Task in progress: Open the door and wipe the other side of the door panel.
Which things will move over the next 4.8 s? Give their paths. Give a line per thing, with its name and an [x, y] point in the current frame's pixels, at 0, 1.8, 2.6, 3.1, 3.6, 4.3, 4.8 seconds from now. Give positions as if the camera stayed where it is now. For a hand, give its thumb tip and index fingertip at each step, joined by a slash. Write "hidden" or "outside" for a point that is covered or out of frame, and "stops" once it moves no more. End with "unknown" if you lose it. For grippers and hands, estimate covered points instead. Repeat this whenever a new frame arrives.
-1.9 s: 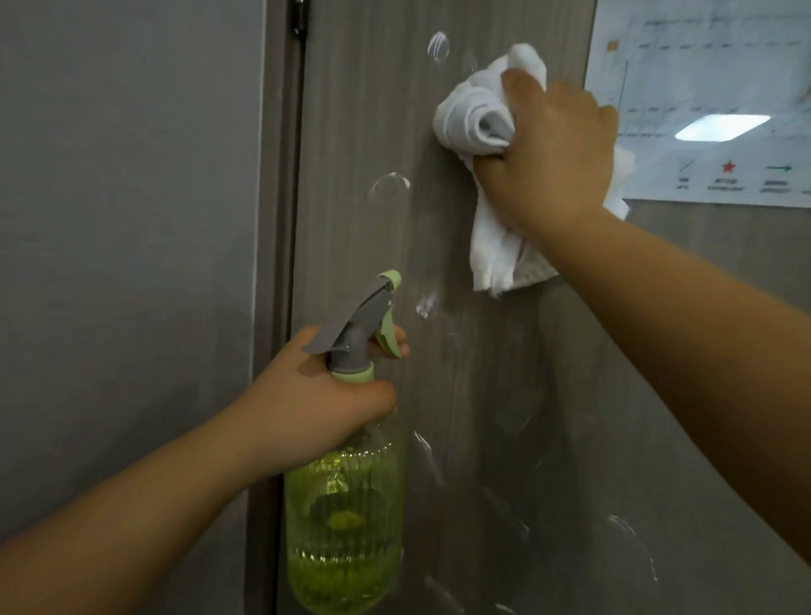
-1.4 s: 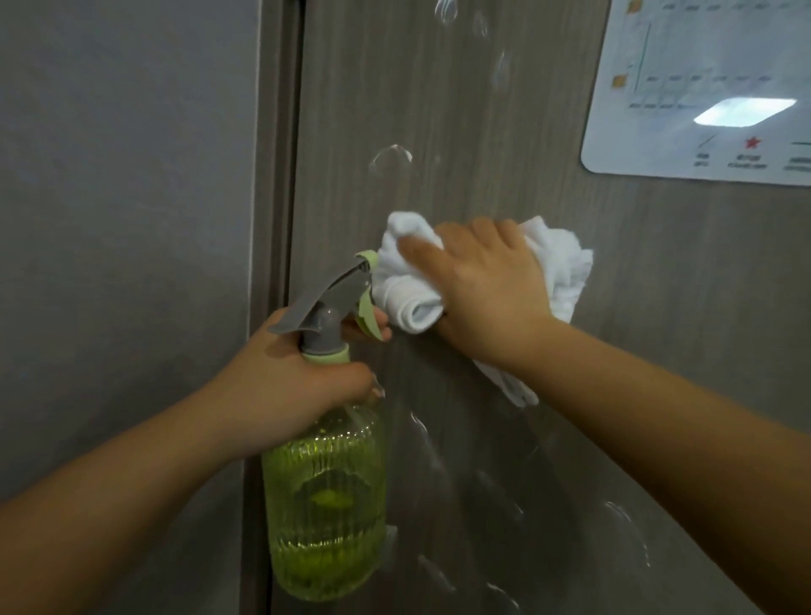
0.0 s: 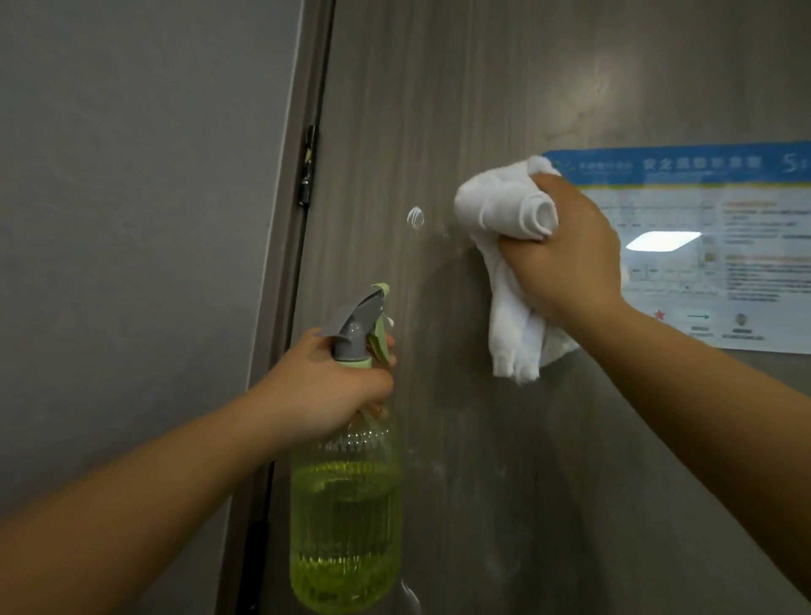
green spray bottle: [347, 463] [311, 415] [282, 455] [293, 508] [296, 493] [269, 474] [273, 491]
white cleaning towel: [526, 251] [471, 234] [431, 372] [531, 370] [446, 256] [393, 368] [423, 248]
left hand: [401, 380]/[423, 348] [342, 346]/[348, 328] [317, 378]/[325, 367] [337, 427]/[335, 422] [327, 408]/[316, 403] [313, 387]/[309, 384] [312, 410]/[299, 405]
right hand: [512, 201]/[517, 178] [430, 212]/[438, 174] [361, 386]/[360, 357] [495, 339]/[494, 302] [414, 236]/[415, 186] [345, 402]/[334, 368] [383, 239]/[378, 198]

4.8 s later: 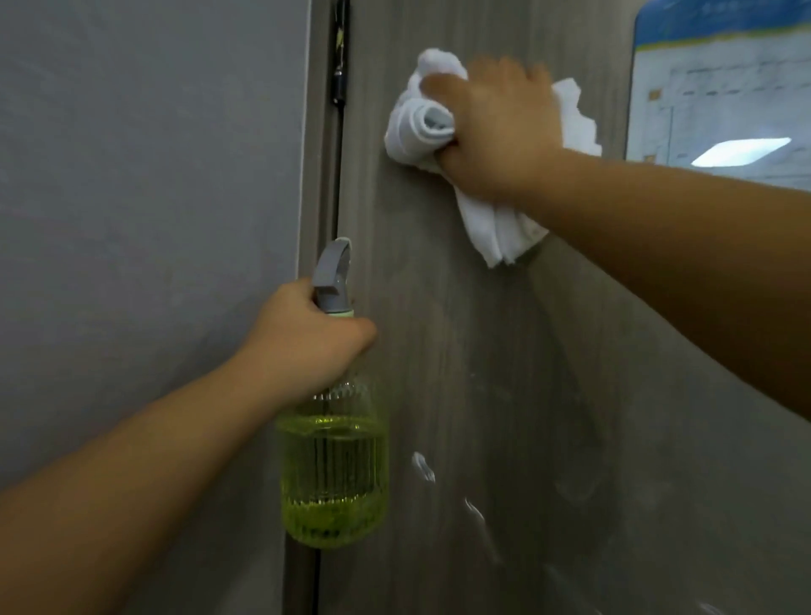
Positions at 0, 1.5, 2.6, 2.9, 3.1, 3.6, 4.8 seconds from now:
green spray bottle: [333, 412] outside outside outside outside outside outside
white cleaning towel: [484, 142] [782, 443] [616, 406] [617, 537] [633, 496] [559, 417] [657, 562]
left hand: [368, 330]/[353, 327] outside outside outside outside outside/[525, 611] outside
right hand: [436, 132]/[429, 80] [760, 396]/[767, 371] [568, 413]/[541, 379] [571, 554]/[535, 519] [579, 485]/[554, 438] [516, 434]/[487, 398] [607, 574]/[576, 521]

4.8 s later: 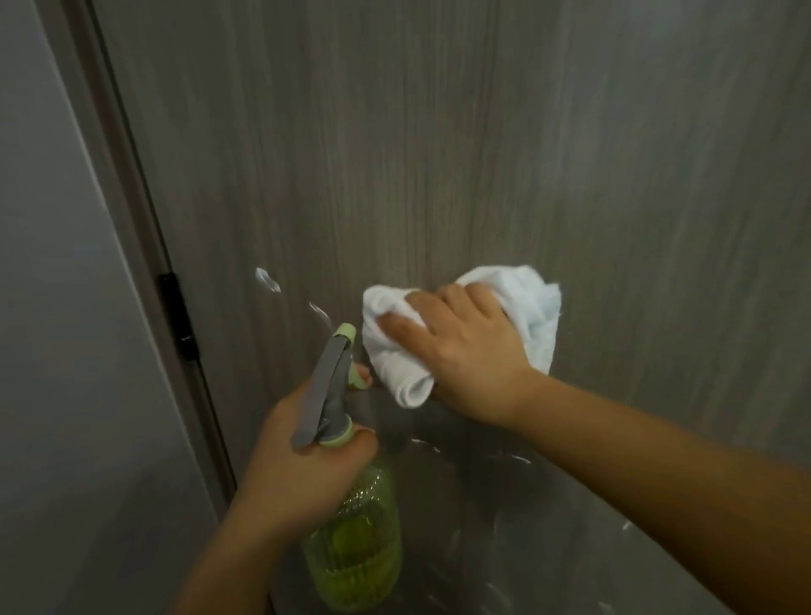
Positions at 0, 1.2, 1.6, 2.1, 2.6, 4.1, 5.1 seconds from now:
green spray bottle: [351, 497] [441, 519] [465, 530] [433, 507] [410, 523] [373, 597] [266, 557]
white cleaning towel: [461, 325] [624, 298] [694, 310] [596, 224] [542, 410] [521, 369] [418, 409]
left hand: [376, 425]/[386, 381] [466, 453]/[476, 414] [493, 472]/[507, 434] [457, 444]/[468, 402] [427, 455]/[424, 423] [391, 508]/[390, 497] [290, 481]/[288, 473]
right hand: [423, 340]/[399, 304] [602, 239]/[596, 218] [678, 255]/[677, 246] [531, 225]/[534, 187] [499, 417]/[477, 401] [497, 347]/[493, 300] [383, 425]/[359, 396]

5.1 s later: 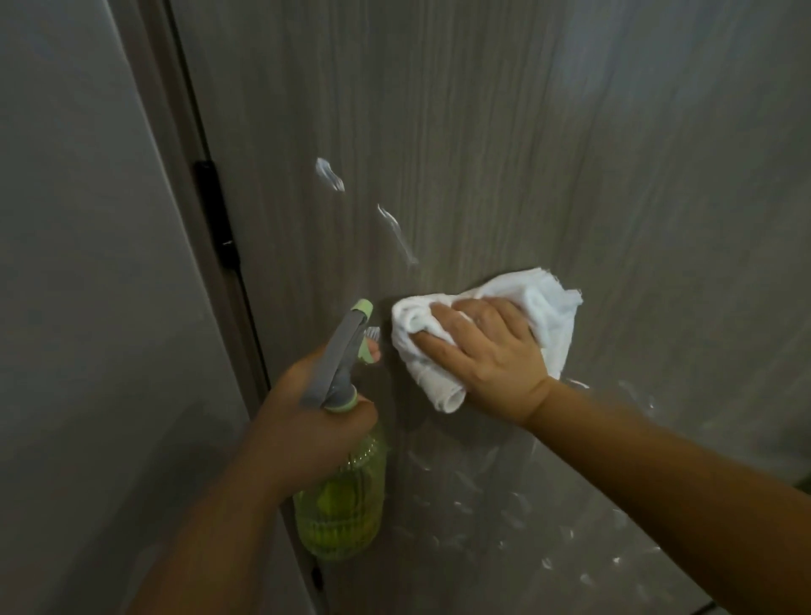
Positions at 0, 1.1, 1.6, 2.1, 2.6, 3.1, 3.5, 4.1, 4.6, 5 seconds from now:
green spray bottle: [346, 467] [335, 460] [311, 445] [281, 425] [276, 432] [292, 435] [305, 442] [288, 464] [308, 535] [320, 539]
white cleaning towel: [484, 330] [510, 279] [414, 16] [389, 249] [389, 36] [425, 274] [460, 96] [459, 277] [527, 325] [522, 312]
left hand: [365, 396]/[358, 388] [355, 395]/[357, 373] [335, 377]/[349, 333] [303, 358]/[303, 329] [301, 360]/[310, 319] [305, 371]/[310, 349] [326, 372]/[339, 326] [312, 391]/[328, 341] [348, 481]/[350, 454] [352, 470]/[365, 448]
right hand: [441, 346]/[424, 315] [463, 283]/[470, 223] [351, 14]/outside [353, 274]/[318, 245] [338, 42]/outside [394, 300]/[361, 274] [405, 103]/[395, 31] [411, 321]/[393, 264] [507, 273]/[506, 267] [487, 291]/[496, 246]

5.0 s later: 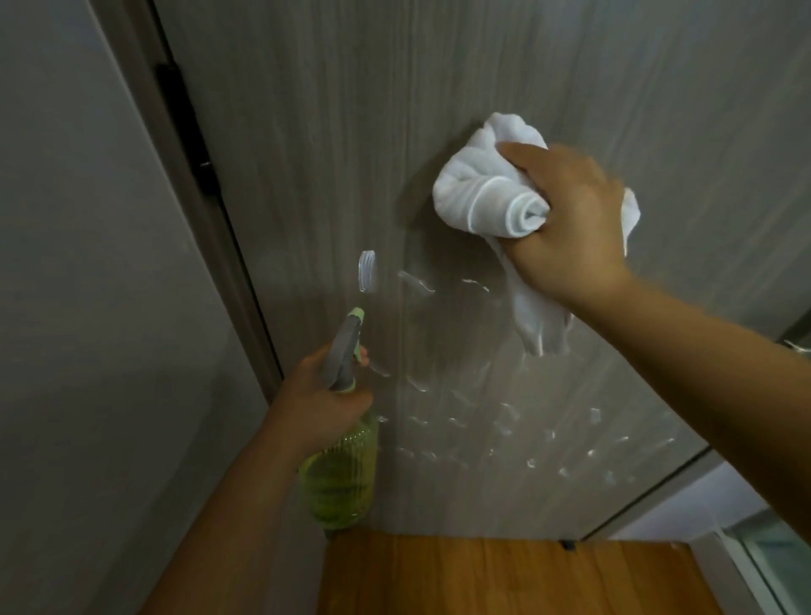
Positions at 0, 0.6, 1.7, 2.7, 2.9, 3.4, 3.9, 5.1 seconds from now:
green spray bottle: [342, 446] [322, 411] [306, 422] [396, 465] [422, 475] [457, 492] [453, 448] [398, 452]
white cleaning towel: [522, 216] [417, 188] [381, 207] [556, 257] [608, 277] [632, 259] [526, 256] [463, 310]
left hand: [363, 387]/[375, 364] [334, 352]/[337, 337] [317, 363]/[323, 337] [402, 403]/[419, 379] [427, 412]/[441, 403] [470, 434]/[482, 427] [453, 390]/[462, 395] [415, 410]/[405, 398]
right hand: [489, 196]/[495, 150] [367, 203]/[345, 172] [341, 221]/[317, 201] [551, 211]/[542, 183] [614, 222]/[603, 218] [626, 225]/[622, 189] [484, 265]/[481, 232] [427, 307]/[416, 289]

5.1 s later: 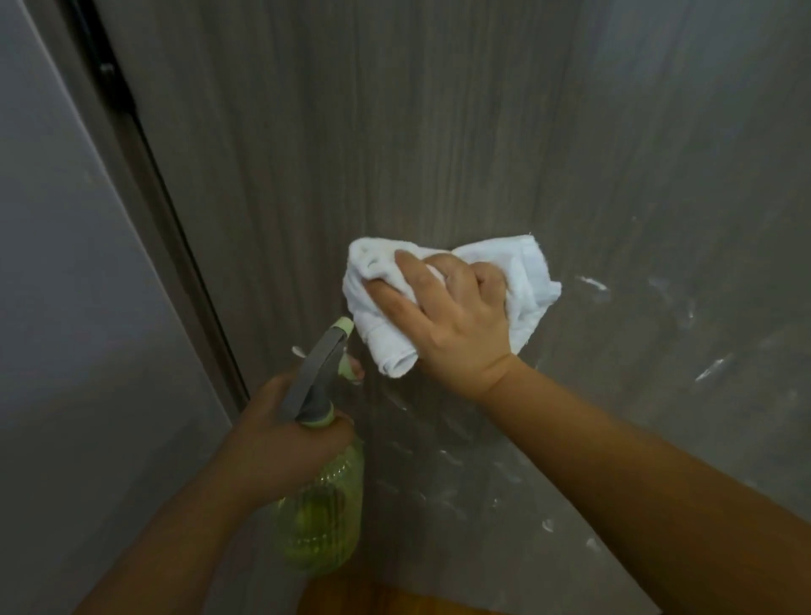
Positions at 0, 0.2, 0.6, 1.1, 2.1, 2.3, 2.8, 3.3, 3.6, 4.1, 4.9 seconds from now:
green spray bottle: [323, 479] [319, 495] [312, 493] [272, 530] [242, 515] [245, 515] [243, 505] [251, 532] [275, 547] [315, 555] [317, 523]
white cleaning towel: [446, 294] [443, 349] [453, 363] [433, 388] [348, 395] [348, 399] [324, 350] [355, 437] [406, 439] [476, 448] [405, 448]
left hand: [354, 421]/[352, 405] [353, 451]/[340, 412] [338, 452]/[350, 418] [309, 500]/[309, 474] [264, 466]/[258, 491] [267, 476]/[269, 476] [260, 462]/[258, 445] [281, 483]/[279, 496] [303, 516]/[318, 494] [344, 529]/[351, 510] [331, 497]/[325, 465]
right hand: [398, 288]/[382, 260] [400, 360]/[384, 327] [422, 337]/[416, 313] [415, 355]/[414, 346] [321, 404]/[293, 383] [320, 392]/[300, 365] [288, 353]/[267, 323] [320, 448]/[303, 420] [383, 428]/[391, 382] [464, 428]/[476, 392] [380, 439]/[368, 425]

